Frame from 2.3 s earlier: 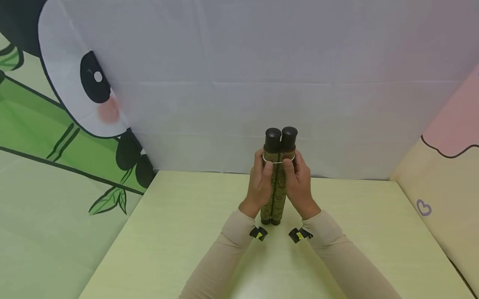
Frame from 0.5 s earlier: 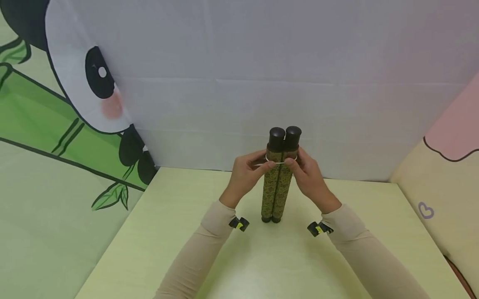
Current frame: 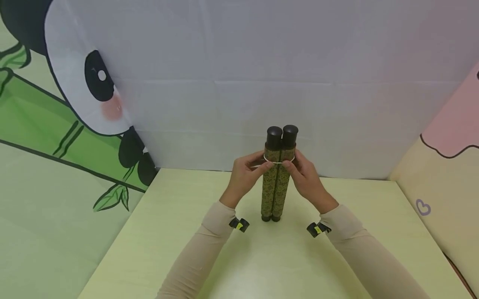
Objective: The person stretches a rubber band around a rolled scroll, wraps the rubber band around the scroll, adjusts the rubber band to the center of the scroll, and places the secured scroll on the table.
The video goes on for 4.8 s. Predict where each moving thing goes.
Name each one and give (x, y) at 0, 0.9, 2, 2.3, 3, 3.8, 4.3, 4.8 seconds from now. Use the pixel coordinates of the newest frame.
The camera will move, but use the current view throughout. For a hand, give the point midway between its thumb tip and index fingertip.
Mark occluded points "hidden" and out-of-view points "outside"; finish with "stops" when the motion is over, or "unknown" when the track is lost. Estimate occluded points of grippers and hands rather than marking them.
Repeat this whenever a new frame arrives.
green patterned rolled scroll: (277, 176) (278, 174) (277, 173) (277, 173) (277, 174) (278, 173) (279, 170) (281, 166)

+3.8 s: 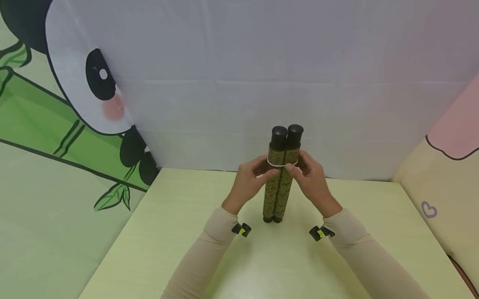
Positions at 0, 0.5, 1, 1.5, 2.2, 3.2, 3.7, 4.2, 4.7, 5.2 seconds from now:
green patterned rolled scroll: (280, 176) (281, 173) (284, 169) (285, 166) (282, 167) (279, 179) (278, 179) (279, 175) (282, 170) (283, 166)
left hand: (270, 163) (275, 156) (276, 156) (276, 153) (275, 154) (270, 163) (271, 163) (271, 164) (273, 161) (274, 161)

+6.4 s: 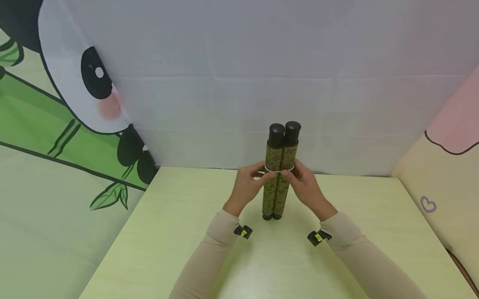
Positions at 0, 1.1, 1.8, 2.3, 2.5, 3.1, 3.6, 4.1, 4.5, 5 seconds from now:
right hand: (275, 164) (272, 164) (272, 170) (273, 169) (273, 169) (273, 171) (274, 168) (273, 168) (273, 171) (273, 173)

